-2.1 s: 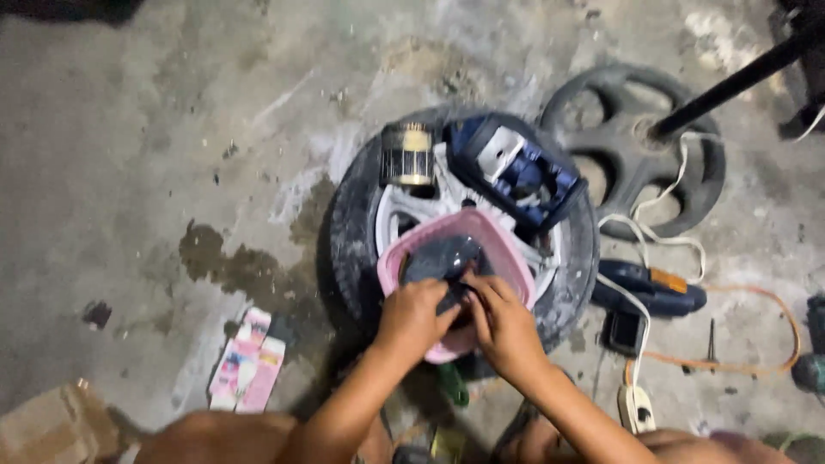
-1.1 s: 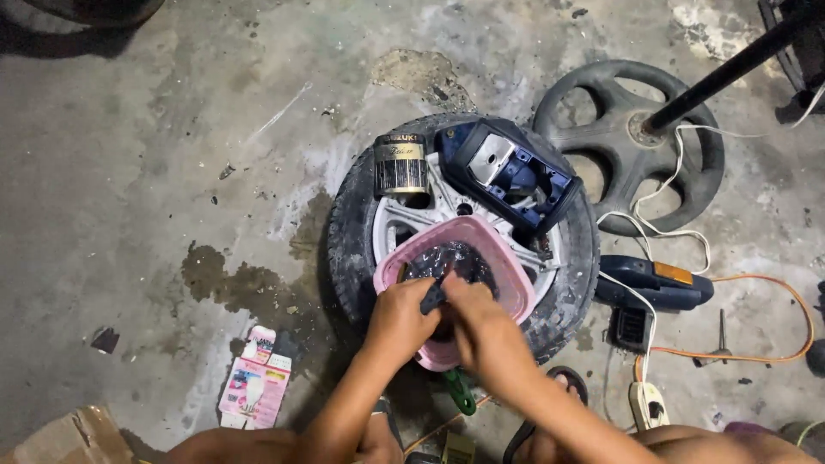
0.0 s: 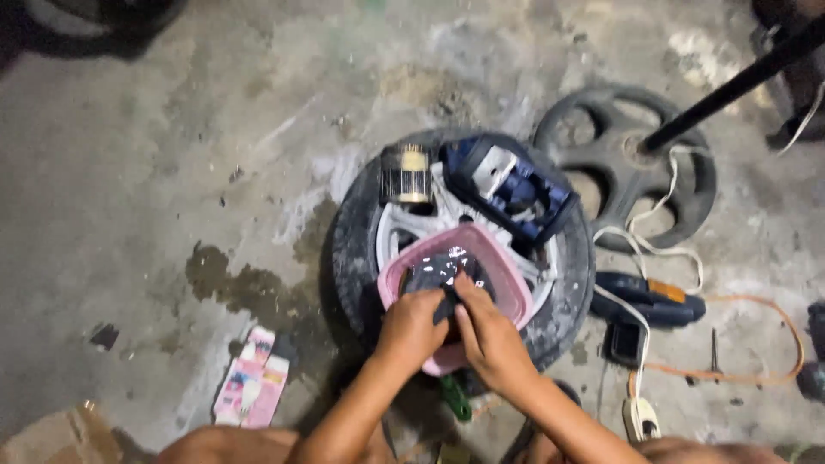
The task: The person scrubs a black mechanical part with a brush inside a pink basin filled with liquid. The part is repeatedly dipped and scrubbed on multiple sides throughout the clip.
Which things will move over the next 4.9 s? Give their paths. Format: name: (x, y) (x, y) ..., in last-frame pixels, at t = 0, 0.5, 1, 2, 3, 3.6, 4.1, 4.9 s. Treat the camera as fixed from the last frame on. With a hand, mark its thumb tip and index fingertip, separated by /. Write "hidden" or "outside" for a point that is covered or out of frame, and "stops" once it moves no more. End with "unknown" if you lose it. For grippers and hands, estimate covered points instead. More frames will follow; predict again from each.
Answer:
small reddish sandpaper piece: (460, 273) (456, 279) (476, 281) (436, 280) (433, 270) (451, 273) (449, 271) (442, 280)
right hand: (460, 313)/(456, 280) (458, 321)/(451, 292) (480, 301)/(472, 281) (448, 317)/(431, 303) (428, 353)/(434, 280) (438, 349)/(449, 279) (431, 358)/(442, 282) (431, 357)/(440, 293)

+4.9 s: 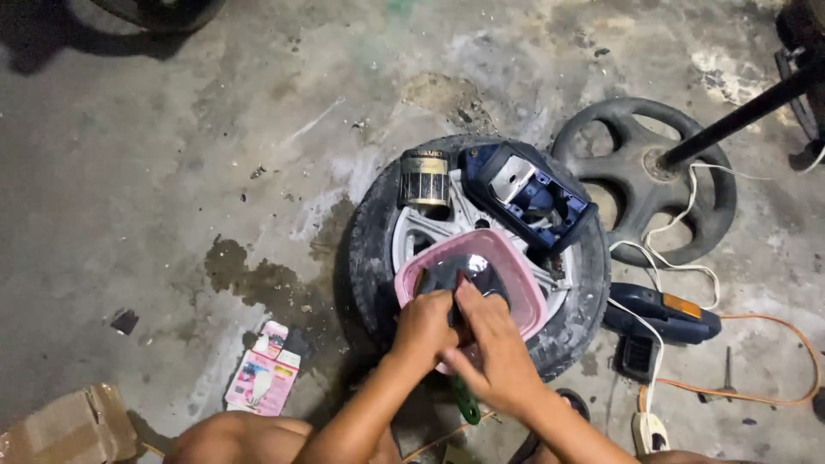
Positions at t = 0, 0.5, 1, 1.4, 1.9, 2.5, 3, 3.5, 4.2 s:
flat black plastic cover: (447, 282) (442, 284) (446, 284) (443, 281) (443, 282) (444, 286) (448, 290) (467, 291) (468, 287)
left hand: (450, 319)/(455, 311) (458, 319)/(452, 309) (463, 322)/(451, 313) (460, 317)/(455, 311) (455, 320)/(449, 315) (453, 319)/(454, 314) (452, 325)/(451, 318) (468, 322)/(460, 306) (454, 332)/(440, 318)
right hand: (446, 352)/(458, 290) (466, 323)/(456, 286) (471, 327)/(462, 294) (470, 319)/(460, 289) (469, 319)/(459, 289) (472, 311)/(459, 288) (474, 313)/(463, 295) (492, 297)/(491, 293) (528, 308)/(513, 304)

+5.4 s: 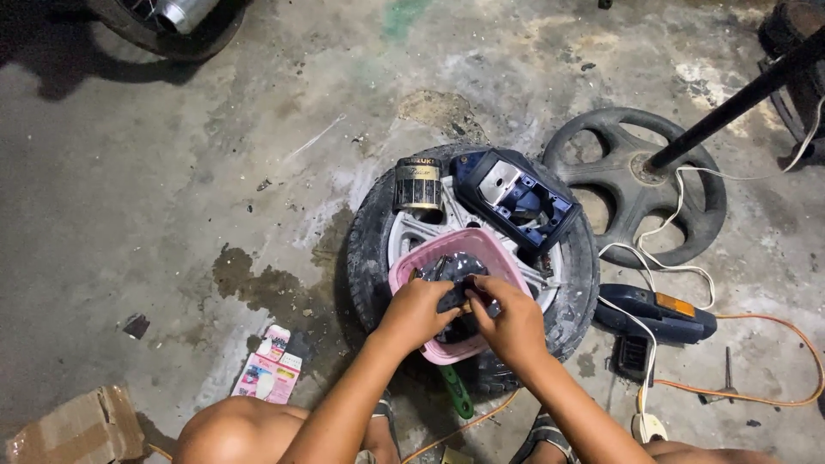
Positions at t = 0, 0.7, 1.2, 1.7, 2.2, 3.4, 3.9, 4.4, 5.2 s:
flat black plastic cover: (455, 285) (445, 280) (445, 280) (441, 276) (441, 276) (441, 277) (440, 285) (446, 284) (453, 279)
small reddish sandpaper piece: (472, 285) (452, 281) (458, 283) (447, 288) (449, 284) hidden (447, 289) hidden hidden
left hand: (454, 307)/(451, 295) (455, 306)/(449, 291) (456, 310)/(446, 297) (441, 311)/(448, 295) (454, 307)/(447, 295) (455, 310)/(442, 301) (440, 315)/(448, 300) (457, 318)/(444, 309) (449, 304)/(444, 282)
right hand: (471, 297)/(472, 283) (467, 294)/(454, 280) (476, 300)/(460, 282) (461, 306)/(450, 290) (468, 298)/(451, 285) (474, 303)/(453, 283) (468, 308)/(453, 296) (480, 305)/(469, 291) (477, 312)/(475, 310)

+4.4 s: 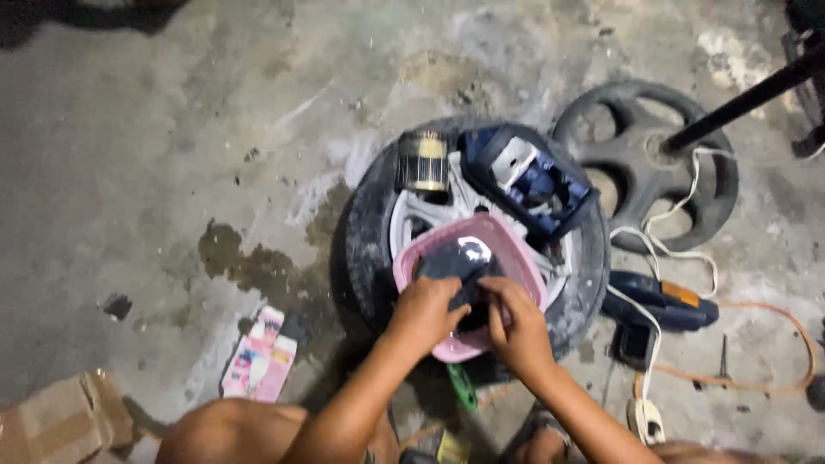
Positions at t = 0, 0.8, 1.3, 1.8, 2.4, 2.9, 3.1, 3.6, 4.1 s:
left hand: (467, 310)/(453, 300) (460, 296)/(455, 272) (454, 292)/(449, 291) (459, 299)/(452, 288) (456, 299)/(456, 286) (458, 308)/(454, 296) (452, 304)/(453, 293) (459, 299)/(450, 287) (463, 296)/(448, 293)
right hand: (494, 299)/(483, 284) (486, 302)/(483, 300) (479, 289)/(463, 273) (487, 286)/(472, 271) (475, 295)/(462, 281) (481, 290)/(465, 277) (475, 297)/(459, 284) (483, 283)/(471, 272) (478, 295)/(468, 277)

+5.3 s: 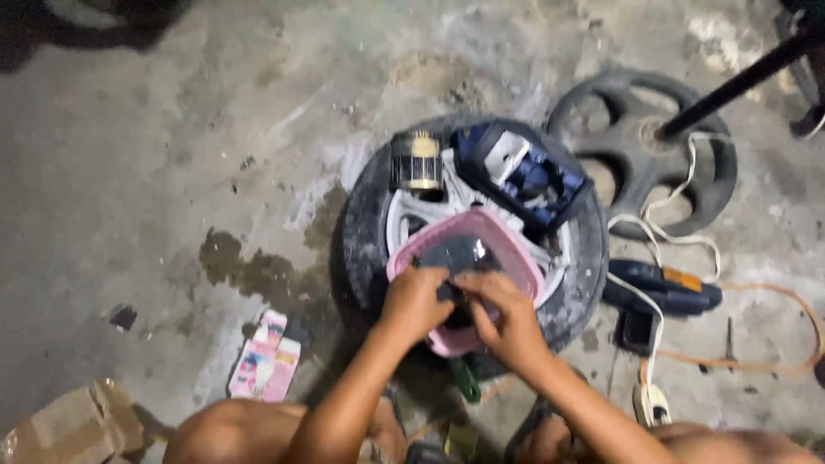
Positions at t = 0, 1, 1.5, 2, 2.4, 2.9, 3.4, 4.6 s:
flat black plastic cover: (449, 267) (452, 269) (451, 261) (460, 269) (455, 275) (450, 287) (457, 288) (452, 279)
small reddish sandpaper piece: hidden hidden hidden (510, 249) (499, 257) (483, 268) (466, 281) (461, 273)
left hand: (448, 300)/(446, 284) (452, 297)/(448, 290) (453, 298)/(450, 281) (447, 301)/(438, 276) (430, 313)/(407, 312) (436, 324)/(412, 316) (459, 313)/(454, 286) (453, 303)/(448, 288)
right hand: (470, 299)/(455, 282) (478, 292)/(460, 277) (477, 299)/(457, 279) (517, 257)/(507, 251) (482, 278)/(476, 256) (467, 309)/(461, 306) (482, 306)/(464, 285) (479, 288)/(461, 276)

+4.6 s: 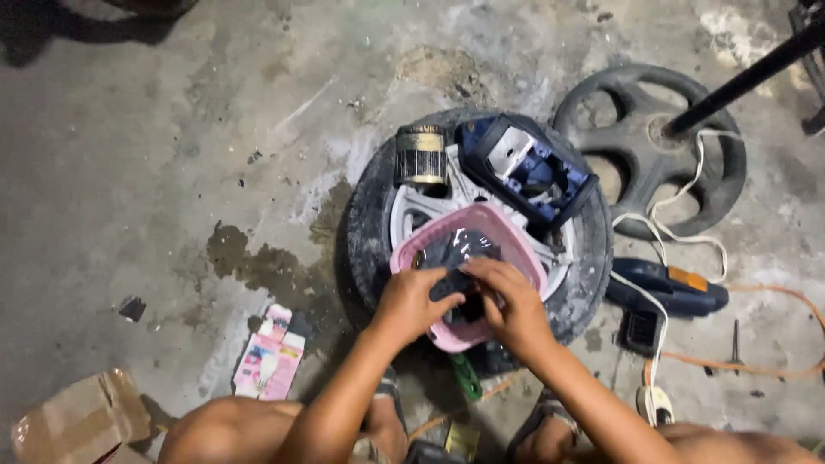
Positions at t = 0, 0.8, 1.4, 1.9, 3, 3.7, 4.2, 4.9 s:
flat black plastic cover: (455, 273) (448, 265) (455, 270) (454, 272) (464, 262) (466, 281) (467, 287) (455, 277)
small reddish sandpaper piece: (464, 267) (449, 280) (464, 269) hidden hidden hidden hidden hidden
left hand: (456, 297)/(451, 282) (444, 299)/(441, 293) (456, 298)/(446, 294) (453, 302)/(447, 297) (451, 291)/(441, 280) (437, 336)/(417, 324) (458, 311)/(450, 293) (458, 292)/(449, 287)
right hand: (482, 283)/(464, 270) (465, 297)/(447, 293) (482, 282)/(463, 269) (481, 293)/(462, 275) (496, 279)/(500, 270) (491, 284)/(475, 270) (509, 273)/(501, 257) (477, 293)/(461, 270)

